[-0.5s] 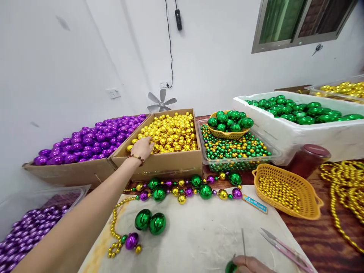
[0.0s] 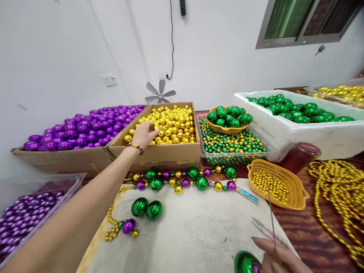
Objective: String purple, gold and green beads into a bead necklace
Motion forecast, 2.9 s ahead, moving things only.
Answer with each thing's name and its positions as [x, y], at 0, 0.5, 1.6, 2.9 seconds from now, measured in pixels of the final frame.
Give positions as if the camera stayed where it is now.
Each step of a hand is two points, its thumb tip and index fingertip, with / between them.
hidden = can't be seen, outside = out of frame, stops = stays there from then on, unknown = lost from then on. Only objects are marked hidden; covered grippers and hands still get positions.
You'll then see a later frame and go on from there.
long beading needle: hidden [254, 234] hidden [211, 256]
medium gold bead: hidden [197, 201] [191, 206] [200, 225]
left hand: [162, 131]/[157, 128] [197, 204]/[199, 188] [187, 207]/[188, 189] [197, 229]/[196, 209]

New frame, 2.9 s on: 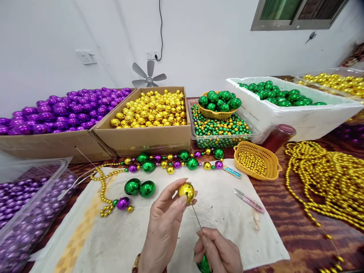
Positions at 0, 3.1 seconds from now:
long beading needle: [197, 218] [208, 187]
medium gold bead: [187, 193] [216, 205]
left hand: [184, 196]/[184, 181] [197, 162]/[202, 160]
right hand: [204, 237]/[197, 240] [226, 220]/[218, 226]

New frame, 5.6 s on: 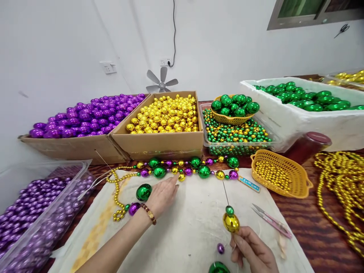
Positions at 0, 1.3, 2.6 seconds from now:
long beading needle: hidden [215, 197] [243, 208]
medium gold bead: hidden [223, 220] [233, 213]
small green bead: hidden [219, 208] [235, 204]
left hand: [176, 185]/[180, 175] [185, 188]/[187, 179] [245, 197]/[249, 205]

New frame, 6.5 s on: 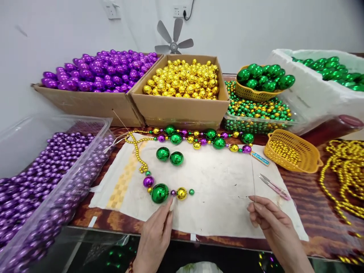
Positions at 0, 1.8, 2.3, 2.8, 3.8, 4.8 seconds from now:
long beading needle: [253, 178] hidden hidden [232, 176] [250, 160] [228, 189]
medium purple bead: hidden hidden hidden [217, 151] [242, 182] [222, 158]
left hand: [171, 218]/[174, 198] [120, 81]/[115, 80] unknown

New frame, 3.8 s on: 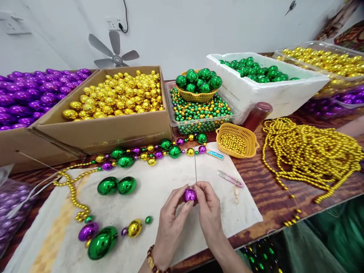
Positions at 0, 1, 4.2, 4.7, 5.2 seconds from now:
long beading needle: [196, 168] [181, 207] [181, 193] [177, 179] [196, 173]
medium purple bead: [190, 196] [160, 178] [189, 209] [171, 204] [175, 212]
small gold bead: hidden hidden [167, 172] [178, 198] [180, 206]
left hand: [192, 202]/[190, 186] [159, 176]/[164, 170] [167, 173]/[169, 166] [179, 181]/[184, 184] [147, 184]/[147, 171]
right hand: [197, 186]/[194, 189] [195, 232]/[190, 238] [194, 214]/[195, 225] [193, 202]/[190, 191] [194, 194]/[189, 196]

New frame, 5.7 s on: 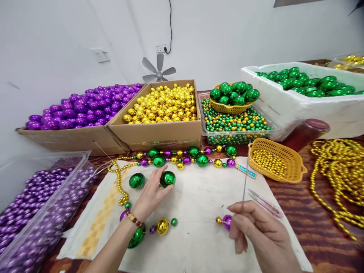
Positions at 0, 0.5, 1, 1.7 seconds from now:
long beading needle: [246, 178] [217, 197] [206, 204] [205, 202]
large green bead: [167, 179] [201, 183] [191, 168] [191, 168]
left hand: [172, 184]/[171, 168] [203, 189]/[199, 172] [184, 164]/[187, 156] [184, 163]/[189, 156]
right hand: [233, 212]/[226, 210] [225, 223]/[216, 220] [222, 229]/[217, 234] [221, 229]/[216, 235]

